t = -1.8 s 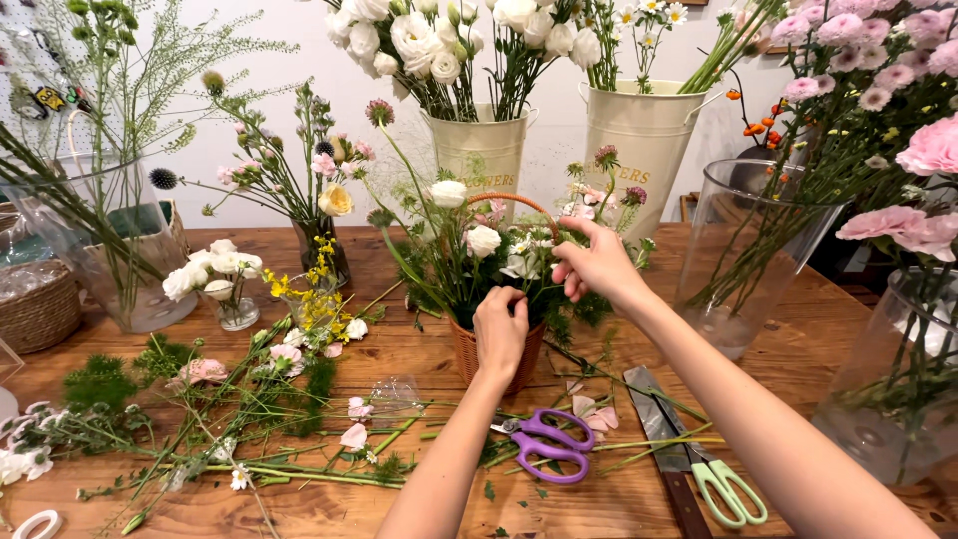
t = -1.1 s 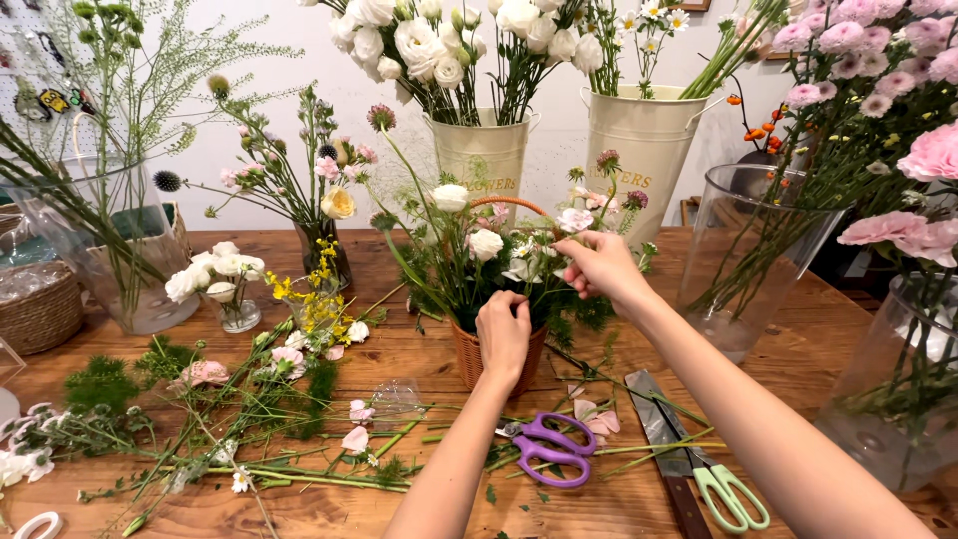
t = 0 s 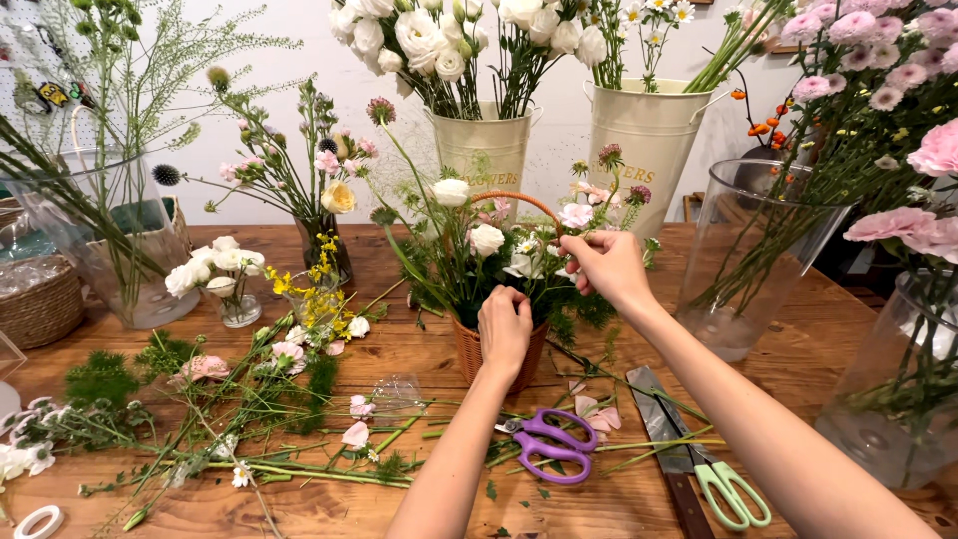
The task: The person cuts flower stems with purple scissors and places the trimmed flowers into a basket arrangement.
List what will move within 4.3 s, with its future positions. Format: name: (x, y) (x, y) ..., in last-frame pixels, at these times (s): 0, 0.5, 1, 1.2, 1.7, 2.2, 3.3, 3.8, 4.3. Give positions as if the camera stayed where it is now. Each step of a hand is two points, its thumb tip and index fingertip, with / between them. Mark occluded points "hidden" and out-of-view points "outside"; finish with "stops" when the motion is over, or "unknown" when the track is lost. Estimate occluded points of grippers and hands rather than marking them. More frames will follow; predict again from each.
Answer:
wicker basket flower arrangement: (500, 298) (500, 298) (500, 298) (500, 298) (500, 298) (490, 303) (460, 313) (458, 301) (466, 290)
left hand: (522, 301)/(524, 305) (522, 305)/(522, 310) (524, 306)/(522, 302) (513, 324)/(515, 317) (465, 351)/(462, 345) (431, 328)/(440, 322) (384, 331)/(403, 332) (394, 345)/(407, 336) (399, 342)/(415, 342)
right hand: (562, 242)/(563, 256) (562, 232)/(562, 246) (620, 203)/(607, 224) (682, 251)/(653, 277) (534, 357)/(543, 329) (548, 383)/(547, 359) (524, 352)/(509, 337) (522, 372)/(510, 370) (507, 377)/(505, 354)

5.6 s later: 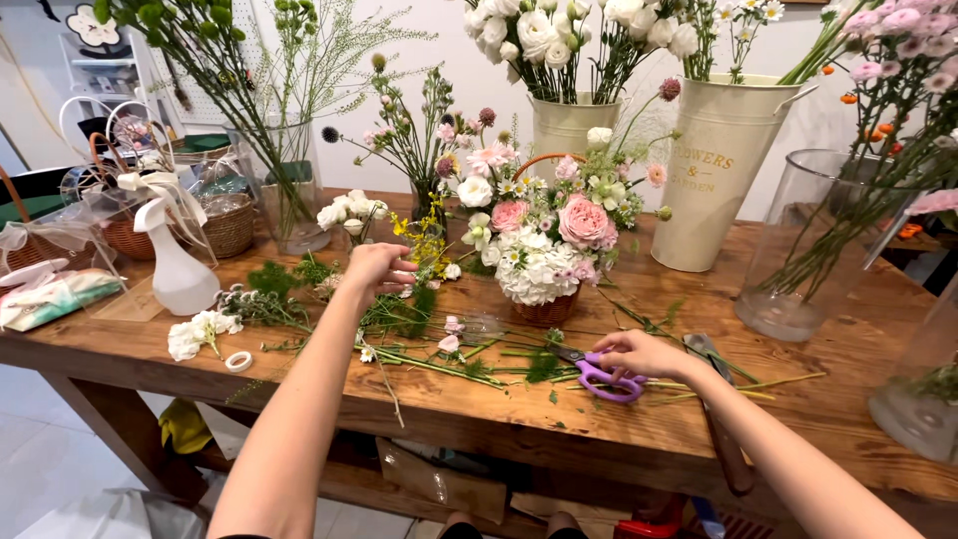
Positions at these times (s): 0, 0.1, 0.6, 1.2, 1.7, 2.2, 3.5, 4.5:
purple scissors: (600, 373) (600, 373) (600, 373) (600, 373) (597, 372) (596, 354) (543, 350) (516, 351)
left hand: (399, 251)/(406, 249) (415, 252)/(423, 251) (477, 239)/(482, 241) (451, 265)/(457, 266) (381, 290)/(383, 294) (412, 327)/(412, 326) (352, 349)/(354, 351) (348, 326)/(355, 327)
right hand: (600, 357)/(593, 348) (605, 363)/(598, 355) (640, 374)/(632, 366) (648, 364)/(641, 360) (606, 384)/(591, 356) (596, 364)/(593, 339) (542, 364)/(538, 342) (505, 368)/(514, 346)

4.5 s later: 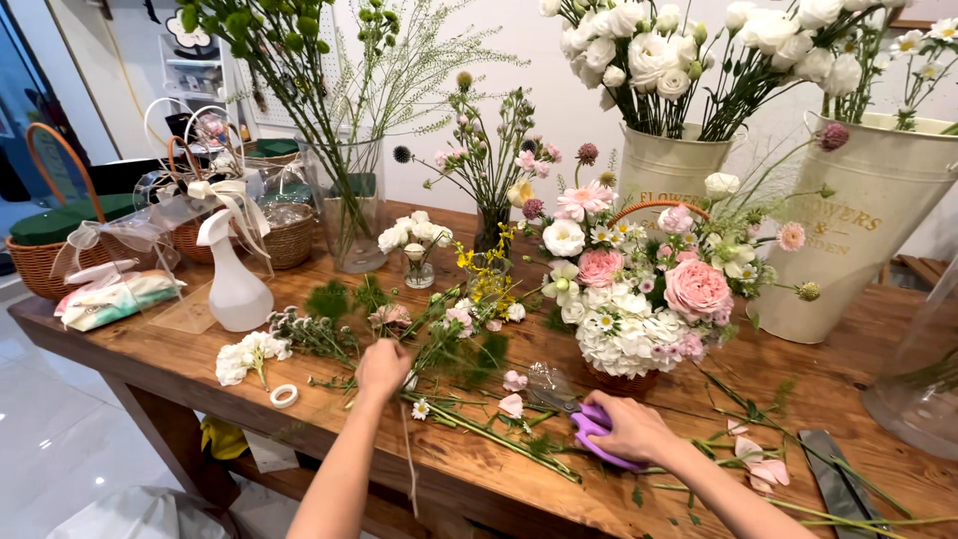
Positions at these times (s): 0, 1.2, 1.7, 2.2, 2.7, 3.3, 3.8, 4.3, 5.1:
purple scissors: (594, 425) (597, 417) (616, 423) (617, 427) (592, 426) (619, 438) (626, 439) (655, 457) (655, 457)
thin stem with green bud: hidden hidden hidden (471, 329) (463, 314) (550, 370) (546, 369) (629, 385) (711, 388)
left hand: (401, 362)/(408, 363) (463, 370)/(462, 367) (479, 370)/(483, 360) (479, 327)/(477, 320) (464, 310)/(466, 301) (555, 354)/(555, 361) (544, 352)/(545, 356) (636, 389)/(634, 391) (717, 376)/(710, 391)
right hand: (576, 440)/(586, 412) (575, 430)/(586, 403) (590, 437)/(604, 412) (591, 443)/(605, 419) (561, 443)/(583, 417) (585, 457)/(611, 434) (611, 455)/(625, 423) (628, 404)/(623, 406) (724, 439)/(739, 455)

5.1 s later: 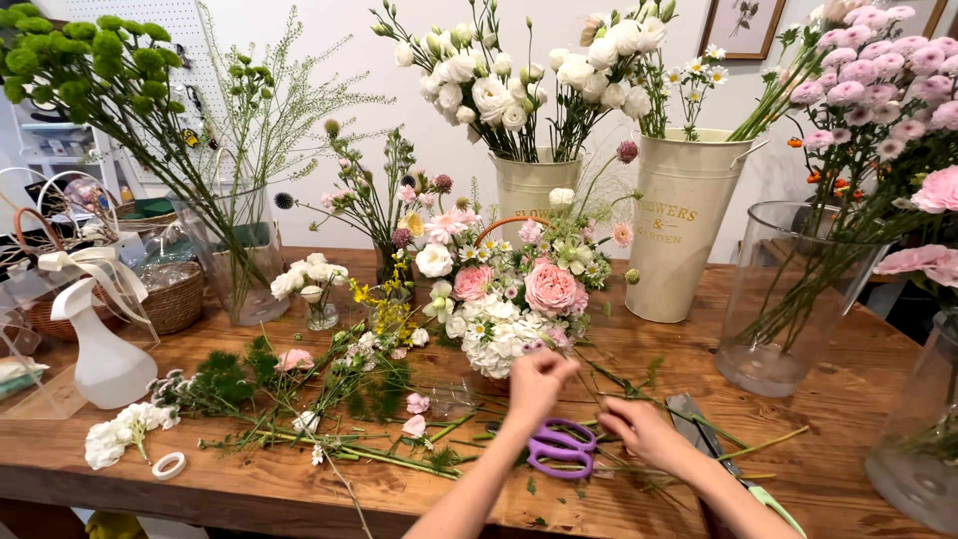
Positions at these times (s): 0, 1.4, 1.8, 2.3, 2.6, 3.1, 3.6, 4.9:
thin stem with green bud: (581, 374) (526, 379) (460, 258) (485, 268) (486, 271) (486, 277) (469, 228) (615, 337)
left hand: (578, 362)/(575, 377) (534, 368)/(531, 374) (468, 264)/(470, 267) (490, 269)/(490, 273) (492, 277)/(494, 279) (491, 288)/(493, 290) (480, 241)/(486, 251) (611, 342)/(613, 335)
right hand: (601, 418)/(614, 430) (538, 397)/(532, 395) (571, 423)/(569, 408) (580, 442)/(579, 426) (579, 445)/(578, 427) (579, 447)/(578, 426) (579, 446)/(578, 428) (600, 359)/(595, 353)

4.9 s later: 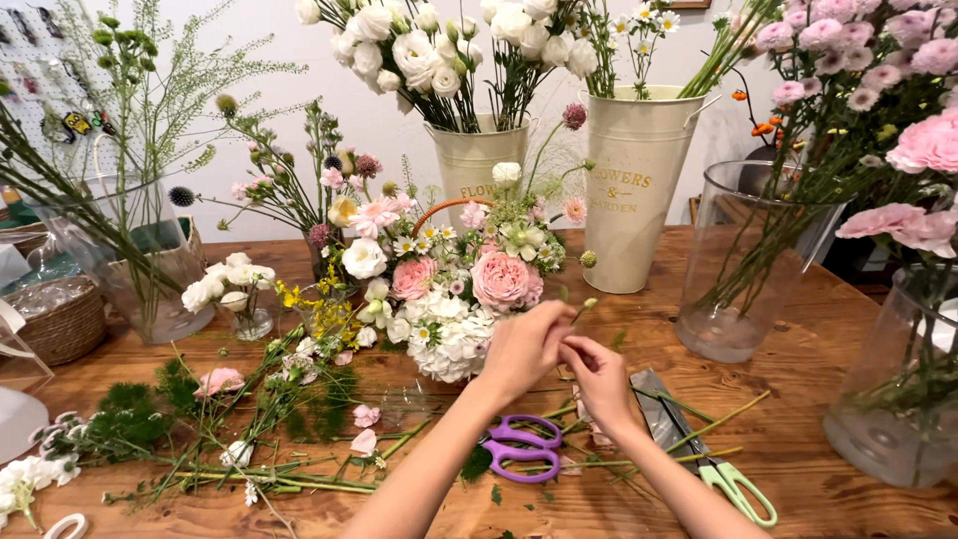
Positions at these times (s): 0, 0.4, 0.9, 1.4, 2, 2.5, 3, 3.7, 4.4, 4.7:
wicker basket flower arrangement: (461, 302) (461, 302) (461, 302) (461, 302) (461, 302) (458, 302) (413, 313) stops
thin stem with green bud: (573, 322) (588, 321) (571, 309) (577, 302) (593, 294) (589, 300) (551, 303) (485, 308) (457, 298) (456, 299)
left hand: (570, 330)/(572, 322) (435, 408)/(445, 409) (369, 431)/(376, 437) (405, 409)/(412, 413) (392, 394)/(401, 393) (397, 405)/(403, 408) (357, 414)/(363, 415) (332, 407)/(344, 403) (338, 404)/(348, 403) (341, 403)/(350, 402)
right hand: (560, 346)/(554, 340) (559, 338)/(558, 337) (544, 322)/(541, 311) (551, 332)/(544, 313) (559, 326)/(554, 313) (543, 325)/(542, 316) (435, 388)/(432, 382) (455, 339)/(450, 337) (440, 310)/(438, 307) (438, 311)/(437, 306)

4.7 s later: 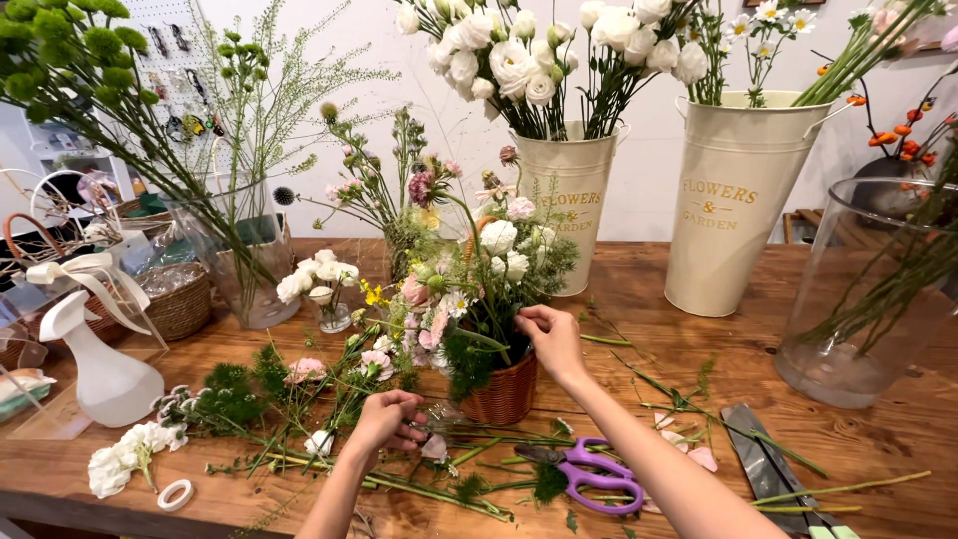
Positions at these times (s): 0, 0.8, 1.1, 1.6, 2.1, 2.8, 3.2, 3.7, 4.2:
wicker basket flower arrangement: (486, 322) (486, 322) (486, 322) (486, 322) (488, 323) (564, 309) (581, 308) (570, 308) (570, 308)
left hand: (415, 403)/(423, 402) (417, 407)/(426, 404) (419, 403)/(427, 400) (419, 398)/(428, 392) (447, 391)/(445, 376) (583, 413)/(591, 378) (610, 412)/(619, 382) (475, 401)/(492, 379) (454, 420)/(458, 409)
right hand: (516, 319)/(514, 314) (513, 324)/(511, 316) (514, 328)/(512, 324) (515, 331)/(512, 326) (520, 337)/(515, 327) (614, 385)/(604, 372) (628, 401)/(623, 378) (602, 398)/(605, 378) (577, 433)/(572, 415)

